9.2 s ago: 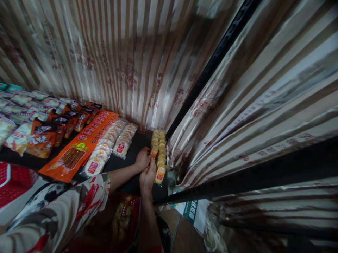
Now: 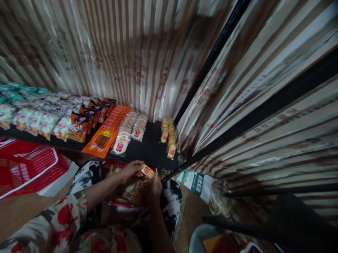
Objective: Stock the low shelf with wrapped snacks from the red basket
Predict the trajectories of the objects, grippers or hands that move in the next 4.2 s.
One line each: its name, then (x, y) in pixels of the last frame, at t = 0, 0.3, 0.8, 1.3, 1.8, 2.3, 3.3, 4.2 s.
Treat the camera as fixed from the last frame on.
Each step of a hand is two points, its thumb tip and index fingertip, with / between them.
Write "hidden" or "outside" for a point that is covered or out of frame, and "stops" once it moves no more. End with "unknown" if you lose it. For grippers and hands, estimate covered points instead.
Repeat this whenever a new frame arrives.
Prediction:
small yellow snack pack with red label: (148, 171) (150, 169) (153, 162) (156, 150) (160, 144) (163, 141) stops
left hand: (146, 166)/(145, 165) (146, 170)/(147, 165) (152, 166)/(151, 164) (156, 156)/(155, 154) (158, 148)/(158, 148) (161, 145)/(162, 142) (162, 143)/(163, 140) (158, 147)/(160, 149)

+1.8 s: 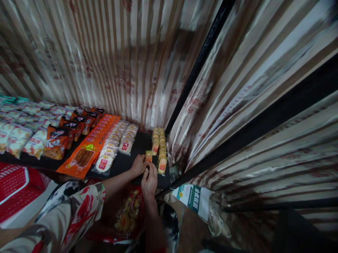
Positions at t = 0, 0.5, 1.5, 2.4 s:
small yellow snack pack with red label: (149, 157) (153, 153) stops
left hand: (146, 162)/(146, 162) (150, 158)/(151, 155) (151, 156)/(153, 153) (146, 161)/(149, 163)
right hand: (148, 169)/(148, 162) (150, 166)/(152, 158) (151, 166)/(154, 157) (149, 169)/(149, 161)

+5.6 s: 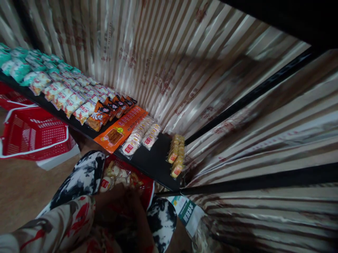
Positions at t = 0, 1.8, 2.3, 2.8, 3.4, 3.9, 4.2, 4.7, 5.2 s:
small yellow snack pack with red label: hidden (133, 183) (137, 181) (141, 179) (150, 177) (159, 171) (163, 167) (167, 164) (171, 161)

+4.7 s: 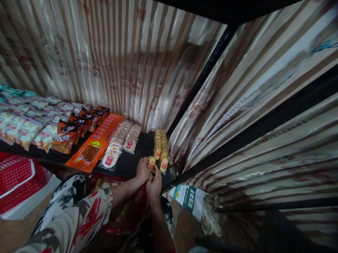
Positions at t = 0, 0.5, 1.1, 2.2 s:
small yellow snack pack with red label: (152, 162) (156, 158) stops
left hand: (149, 165)/(151, 162) (153, 161)/(155, 158) (155, 158)/(157, 156) (153, 160)/(155, 161)

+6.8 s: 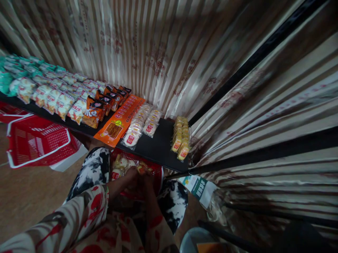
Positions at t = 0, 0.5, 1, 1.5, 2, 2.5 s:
small yellow snack pack with red label: (141, 169) (141, 171) (141, 171) (144, 174) (153, 171) (163, 164)

